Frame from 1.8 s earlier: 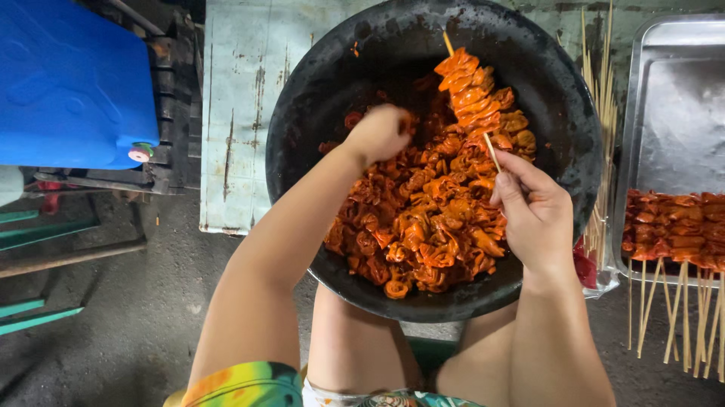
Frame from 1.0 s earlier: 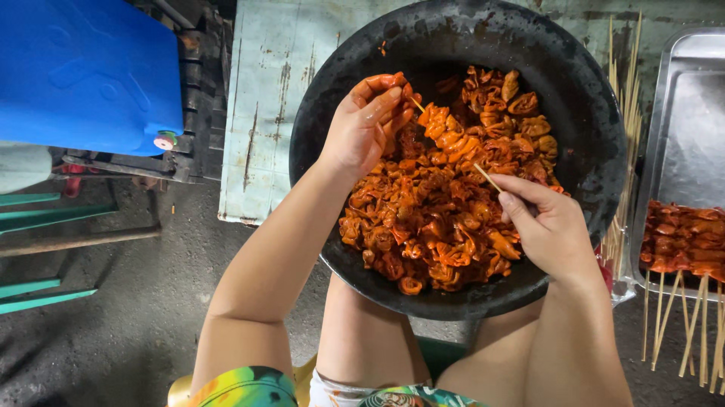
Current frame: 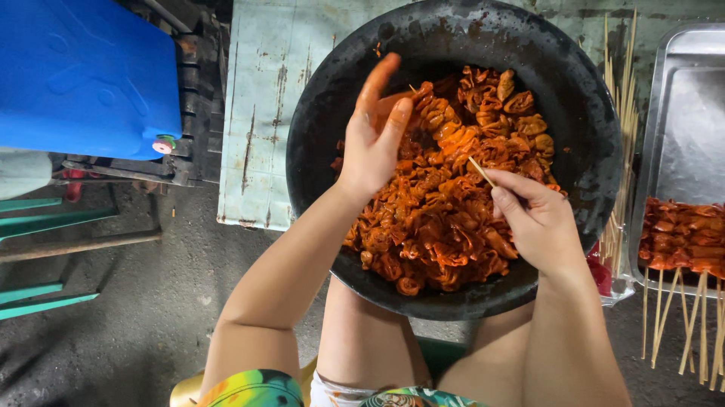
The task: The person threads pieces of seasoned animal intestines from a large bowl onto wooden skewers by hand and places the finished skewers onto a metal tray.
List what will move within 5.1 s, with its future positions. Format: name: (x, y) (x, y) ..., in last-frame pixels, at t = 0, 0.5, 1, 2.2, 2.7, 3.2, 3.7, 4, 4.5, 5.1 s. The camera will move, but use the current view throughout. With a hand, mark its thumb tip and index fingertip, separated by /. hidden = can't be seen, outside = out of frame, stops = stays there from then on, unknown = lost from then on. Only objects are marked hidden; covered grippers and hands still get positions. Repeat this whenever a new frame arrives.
wooden skewer with intestines: (462, 149) (462, 145) (462, 143) (606, 211) outside hidden hidden hidden hidden hidden
orange intestine piece: (426, 99) (427, 97) (426, 93) (593, 148) hidden hidden hidden hidden hidden hidden
left hand: (408, 106)/(394, 65) (439, 118)/(435, 95) (460, 132)/(454, 104) (368, 211)/(360, 200) (357, 218)/(351, 203) (351, 219)/(348, 203) (346, 231)/(342, 223) (352, 231)/(349, 219) (422, 128)/(426, 119) (424, 122)/(432, 116)
right hand: (495, 192)/(486, 172) (493, 190)/(487, 175) (492, 189)/(487, 178) (624, 287)/(619, 272) outside (666, 186)/(669, 176) (611, 108)/(620, 110) (618, 103)/(623, 103) outside (615, 312)/(603, 293)

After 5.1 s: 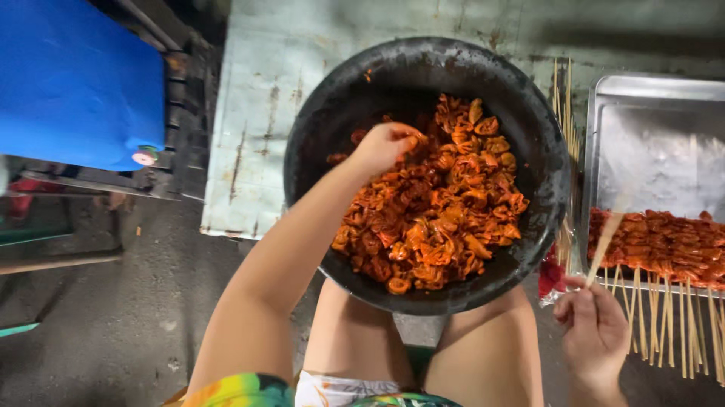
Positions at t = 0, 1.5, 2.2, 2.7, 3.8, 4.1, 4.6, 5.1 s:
wooden skewer: (606, 240) (469, 251) (461, 246) (457, 251) (498, 186) (487, 188) (466, 211) (458, 226)
orange intestine piece: (415, 140) (419, 198) (413, 197) (415, 212) (500, 195) (493, 197) (471, 219) (463, 235)
orange intestine piece: hidden hidden hidden hidden hidden (406, 132) (403, 153) (405, 169)
left hand: (414, 142)/(420, 138) (413, 194)/(420, 179) (389, 190)/(389, 182) (401, 203)/(407, 193) (403, 150)/(399, 141) (405, 138)/(404, 134) (398, 145)/(408, 136) (406, 170)/(413, 146)
right hand: (580, 292)/(568, 279) (501, 300)/(494, 270) (496, 298)/(488, 269) (504, 305)/(493, 276) (515, 238)/(510, 229) (508, 238)/(503, 229) (499, 261)/(489, 252) (493, 272)/(483, 263)

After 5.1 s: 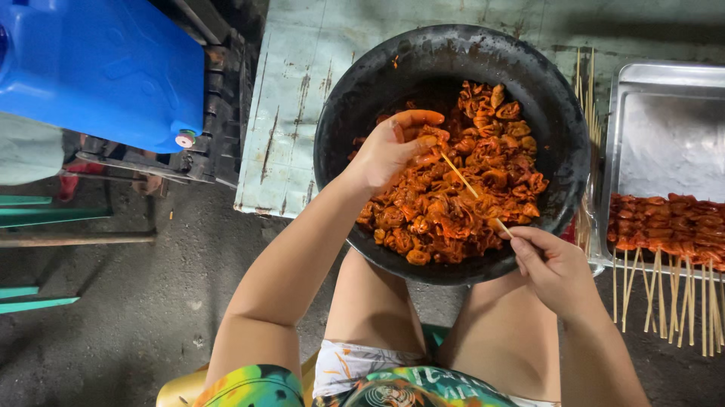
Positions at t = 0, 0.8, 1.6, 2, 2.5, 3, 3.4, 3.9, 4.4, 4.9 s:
wooden skewer: (480, 200) (472, 197) (445, 177) (504, 114) (499, 127) (471, 146) (470, 145) (465, 150) (475, 139) (483, 140)
orange intestine piece: (486, 208) (479, 205) (451, 185) (508, 125) (505, 139) (477, 152) (477, 151) (471, 156) (481, 147) (490, 149)
orange intestine piece: (432, 141) (437, 146) (439, 168) (499, 104) (496, 120) (463, 137) (462, 136) (455, 141) (471, 133) (480, 136)
orange intestine piece: hidden hidden hidden (429, 120) (429, 118) (416, 106) (416, 103) (423, 107) (460, 118) (471, 122)
left hand: (433, 142)/(440, 121) (430, 138)/(436, 134) (439, 167)/(435, 156) (425, 124)/(432, 118) (430, 121)/(429, 116) (406, 96)/(416, 95) (409, 96)/(409, 95) (415, 101)/(418, 99) (399, 106)/(397, 100) (425, 135)/(425, 131)
right hand: (515, 243)/(505, 236) (500, 241)/(491, 232) (471, 215)/(467, 209) (513, 157)/(506, 155) (515, 165)/(511, 163) (500, 174)/(499, 164) (500, 174)/(498, 165) (493, 177)/(492, 169) (497, 171)/(496, 163) (507, 174)/(505, 166)

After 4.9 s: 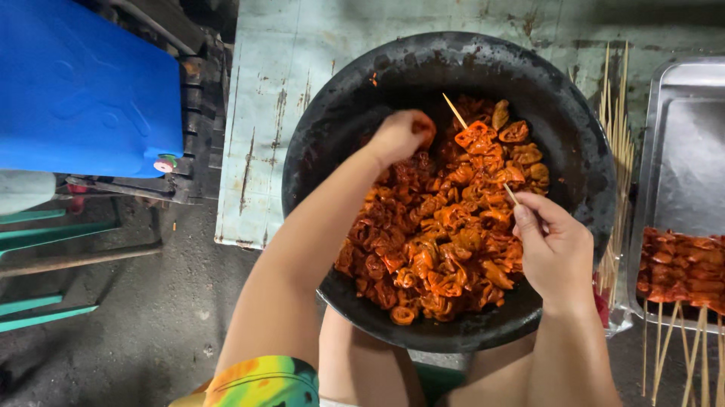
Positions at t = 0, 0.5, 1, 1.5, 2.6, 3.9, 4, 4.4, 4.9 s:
wooden skewer: (491, 162) (476, 170) (460, 174) (461, 177) (459, 177) (467, 171) stops
orange intestine piece: (498, 174) (486, 182) (472, 185) (473, 187) (472, 189) hidden hidden hidden hidden
orange intestine piece: (487, 157) (471, 165) (456, 170) (456, 173) (456, 174) hidden hidden hidden (460, 162)
orange intestine piece: (475, 138) (456, 148) (439, 154) (440, 157) (440, 158) (450, 147) stops
orange intestine piece: (424, 128) (405, 129) (383, 118) (388, 120) (403, 124) (435, 125) (435, 122) (429, 128) (433, 129)
left hand: (427, 134)/(428, 127) (400, 119)/(405, 108) (381, 113)/(389, 107) (375, 115)/(385, 106) (396, 122)/(393, 112) (472, 180)/(468, 154) (470, 173)/(476, 157) (455, 167)/(459, 150) (450, 145)/(454, 139)
right hand: (519, 209)/(518, 196) (510, 215)/(509, 202) (500, 218)/(498, 205) (500, 219)/(498, 204) (498, 221)/(495, 207) (497, 214)/(492, 205) stops

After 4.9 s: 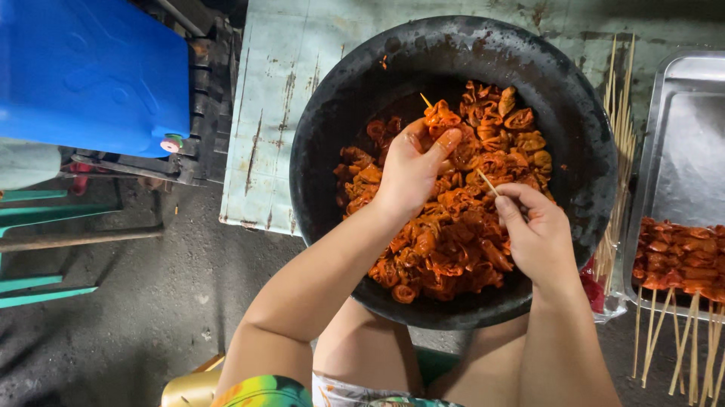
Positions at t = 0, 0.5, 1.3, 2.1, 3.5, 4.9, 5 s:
orange intestine piece: (453, 133) (454, 134) (469, 132) (457, 139) stops
orange intestine piece: (441, 116) (441, 114) (458, 112) (444, 124) stops
left hand: (457, 130)/(460, 125) (457, 134)/(461, 111) (398, 111)/(403, 104) (386, 138)/(391, 128) (384, 121)/(385, 102) (394, 119)/(403, 114) (398, 118)/(404, 120)
right hand: (498, 203)/(493, 195) (497, 202)/(492, 196) (511, 202)/(508, 192) stops

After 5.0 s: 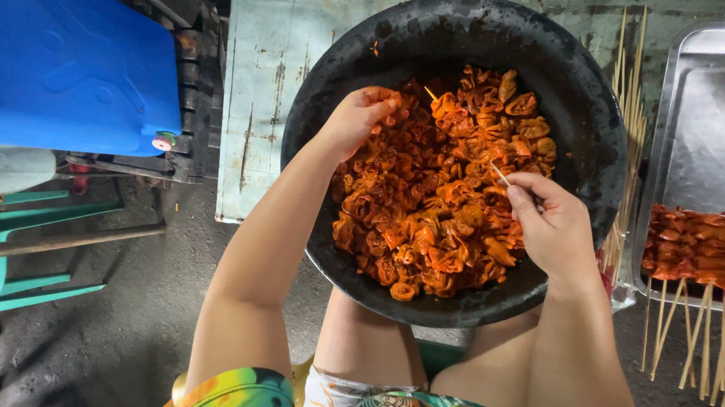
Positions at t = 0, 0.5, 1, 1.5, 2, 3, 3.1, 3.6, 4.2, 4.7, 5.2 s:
wooden skewer: (478, 149) (479, 149) (478, 148) (470, 154) (474, 154) (466, 157) stops
orange intestine piece: (485, 156) (486, 156) (485, 155) (477, 160) (481, 160) (472, 162) stops
orange intestine piece: (471, 141) (472, 141) (472, 140) (463, 148) (467, 146) (458, 149) (458, 150) (460, 150) (458, 152) (459, 150) (463, 149)
orange intestine piece: (459, 125) (459, 125) (459, 124) (449, 132) (453, 131) (444, 136) (444, 136) (446, 136) (444, 139) (445, 137) (452, 136)
orange intestine piece: (445, 109) (445, 108) (445, 108) (434, 117) (439, 116) (430, 123) (430, 123) (433, 123) (429, 127) (432, 126) (442, 125)
orange intestine piece: hidden hidden hidden hidden hidden (401, 117) (403, 116) (400, 113) (404, 102) (412, 101) (426, 103)
left hand: (394, 105)/(401, 106) (380, 123)/(389, 116) (388, 126)/(385, 109) (389, 105)/(393, 98) (384, 134)/(390, 136) (398, 123)/(404, 100) (398, 123)/(406, 98) (391, 104)/(397, 106) (393, 103)/(391, 100) (397, 97)/(403, 90) (416, 111)/(426, 98)

